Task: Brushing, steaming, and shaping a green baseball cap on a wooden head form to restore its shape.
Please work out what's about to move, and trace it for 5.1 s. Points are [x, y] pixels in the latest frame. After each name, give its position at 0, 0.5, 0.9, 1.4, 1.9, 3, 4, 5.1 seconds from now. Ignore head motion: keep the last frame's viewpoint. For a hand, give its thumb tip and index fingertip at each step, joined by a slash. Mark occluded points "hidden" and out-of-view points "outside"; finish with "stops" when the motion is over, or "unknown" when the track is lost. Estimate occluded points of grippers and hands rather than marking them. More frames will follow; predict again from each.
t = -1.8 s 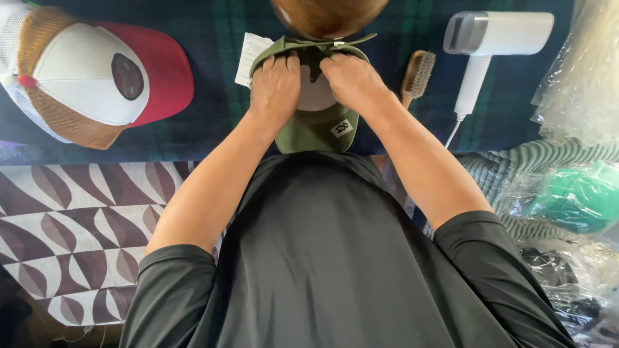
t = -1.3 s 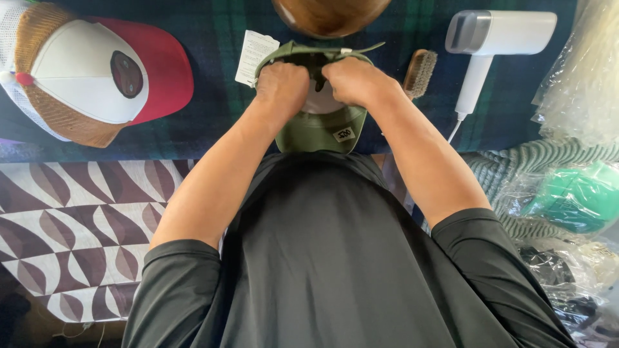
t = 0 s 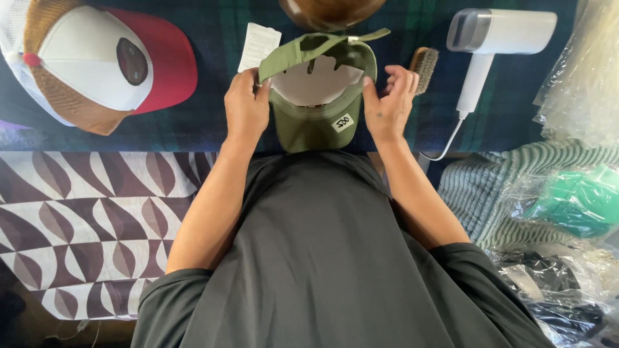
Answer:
green baseball cap: [315, 93] [316, 93] [316, 92] [318, 92] [315, 86] [373, 101] [328, 106] [340, 53]
left hand: [268, 79]/[261, 75] [267, 81]/[265, 78] [292, 108]/[296, 119] [291, 100]/[294, 102] [269, 86]/[265, 87] [347, 164]/[356, 143] [256, 102]/[238, 64] [254, 39]/outside
right hand: [369, 78]/[388, 70] [333, 76]/[323, 56] [341, 76]/[338, 85] [339, 83]/[319, 87] [339, 62]/[329, 53] [384, 104]/[372, 87] [463, 87]/[409, 52] [452, 38]/[437, 41]

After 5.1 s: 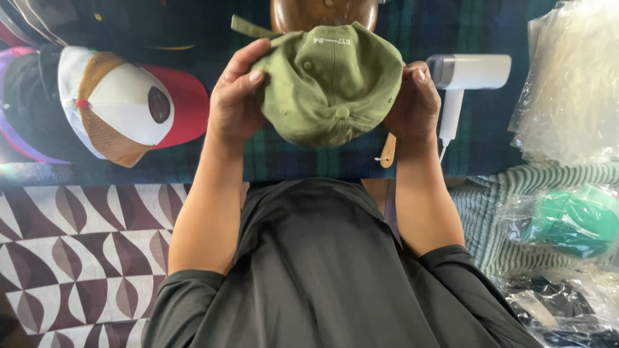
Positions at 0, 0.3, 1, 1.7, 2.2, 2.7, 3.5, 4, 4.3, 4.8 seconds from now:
green baseball cap: [329, 85] [330, 35] [322, 29] [322, 37] [319, 19] [321, 28] [319, 69] [319, 76] [319, 57] [326, 40]
left hand: [260, 76]/[265, 44] [263, 4]/outside outside [280, 77]/[273, 68] [265, 15]/outside outside [259, 44]/[273, 26] [279, 109]/[280, 106] [275, 62]/[260, 24] [288, 2]/outside
right hand: [418, 71]/[406, 74] [400, 9]/outside outside [350, 86]/[361, 69] [370, 6]/outside outside [373, 47]/[361, 23] [347, 115]/[353, 101] [379, 78]/[396, 42] [372, 24]/[359, 9]

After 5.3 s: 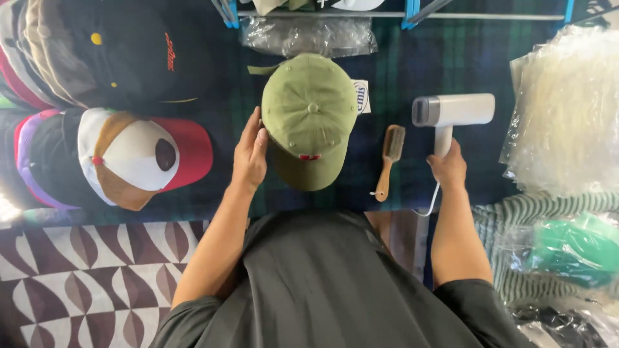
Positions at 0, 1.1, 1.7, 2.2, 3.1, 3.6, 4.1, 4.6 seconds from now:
white handheld steamer: [453, 110] [214, 160] [281, 65] [323, 25] [275, 80] [288, 39] [220, 42] [210, 117]
left hand: [264, 131]/[259, 109] [259, 168]/[265, 161] [262, 110]/[242, 95] [279, 62]/[274, 59] [252, 132]/[241, 111] [262, 90]/[251, 74] [216, 85]/[202, 74] [231, 156]/[213, 146]
right hand: [428, 157]/[450, 138] [272, 219]/[290, 170] [337, 101]/[349, 75] [336, 104]/[348, 77] [323, 91]/[337, 63] [330, 89]/[336, 62] [334, 83]/[338, 60] [326, 89]/[331, 60]

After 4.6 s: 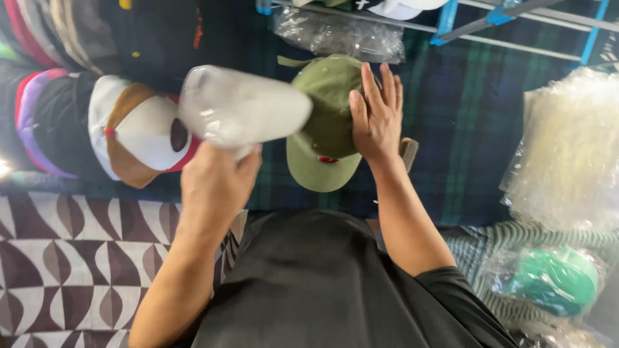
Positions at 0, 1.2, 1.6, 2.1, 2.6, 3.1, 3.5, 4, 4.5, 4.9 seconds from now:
white handheld steamer: [244, 108] [241, 98] [234, 103] [357, 46] [377, 97] [444, 114] [406, 45] [398, 78] [429, 100] [411, 100]
left hand: [254, 149]/[237, 136] [247, 132]/[235, 120] [243, 143]/[223, 139] [312, 84]/[304, 84] [351, 150]/[337, 131] [317, 74]/[321, 50] [326, 56]/[341, 59] [347, 57]/[355, 56] stops
right hand: [357, 96]/[365, 67] [343, 62]/[340, 48] [378, 61]/[365, 57] [378, 88]/[375, 69] [367, 190]/[358, 145] [426, 162]/[431, 165] [406, 88]/[417, 64] [398, 124]/[416, 100] [434, 116]/[423, 129] [406, 142]/[428, 117]

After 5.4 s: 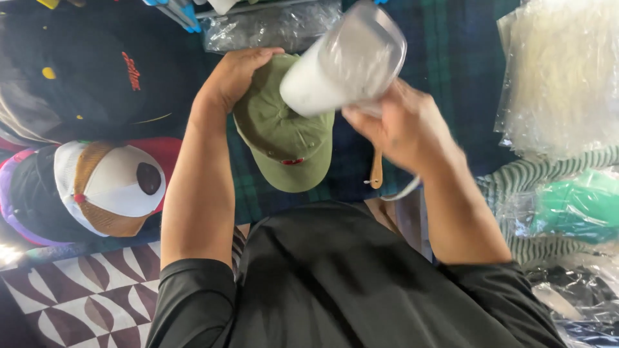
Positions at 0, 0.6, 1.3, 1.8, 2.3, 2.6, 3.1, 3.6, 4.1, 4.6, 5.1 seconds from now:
white handheld steamer: [343, 63] [385, 108] [367, 153] [360, 150] [370, 128] [373, 166] [324, 142] [328, 173] [354, 148] [372, 38] [403, 84]
left hand: [270, 53]/[285, 52] [271, 48]/[285, 52] [267, 53]/[287, 55] [270, 51]/[286, 51] [267, 52]/[284, 52] [262, 50]/[283, 48] [271, 48]/[281, 51] [269, 50]/[280, 51] [266, 50]/[289, 39] [259, 49]/[280, 55] [233, 56]/[239, 38]
right hand: [349, 112]/[360, 85] [385, 131]/[379, 139] [362, 187]/[377, 172] [353, 186]/[363, 167] [350, 156]/[367, 155] [357, 189]/[362, 175] [322, 185]/[340, 167] [337, 213]/[351, 197] [347, 182]/[364, 167] [376, 76]/[381, 75] [396, 126]/[399, 133]

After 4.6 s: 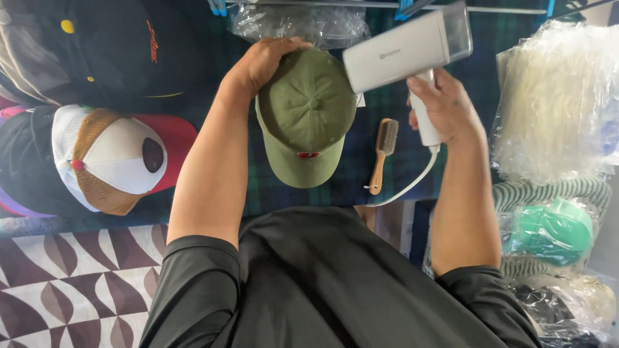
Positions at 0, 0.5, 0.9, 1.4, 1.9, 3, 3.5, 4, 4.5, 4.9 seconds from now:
white handheld steamer: [407, 49] [432, 95] [351, 18] [409, 122] [236, 127] [230, 169] [216, 160] [375, 177] [453, 122] [437, 120]
left hand: [298, 42]/[315, 51] [276, 43]/[281, 28] [272, 111]/[264, 81] [279, 121]/[269, 97] [322, 198]/[294, 140] [246, 192]/[241, 190] [242, 176]/[243, 180] [370, 208]/[360, 182] [304, 202]/[302, 183] [265, 187]/[262, 173]
right hand: [407, 84]/[407, 85] [422, 132]/[420, 141] [370, 48]/[388, 26] [408, 148]/[412, 147] [292, 199]/[291, 170] [341, 108]/[343, 80] [358, 118]/[366, 91] [345, 226]/[364, 189] [427, 162]/[450, 139] [414, 157]/[435, 140]

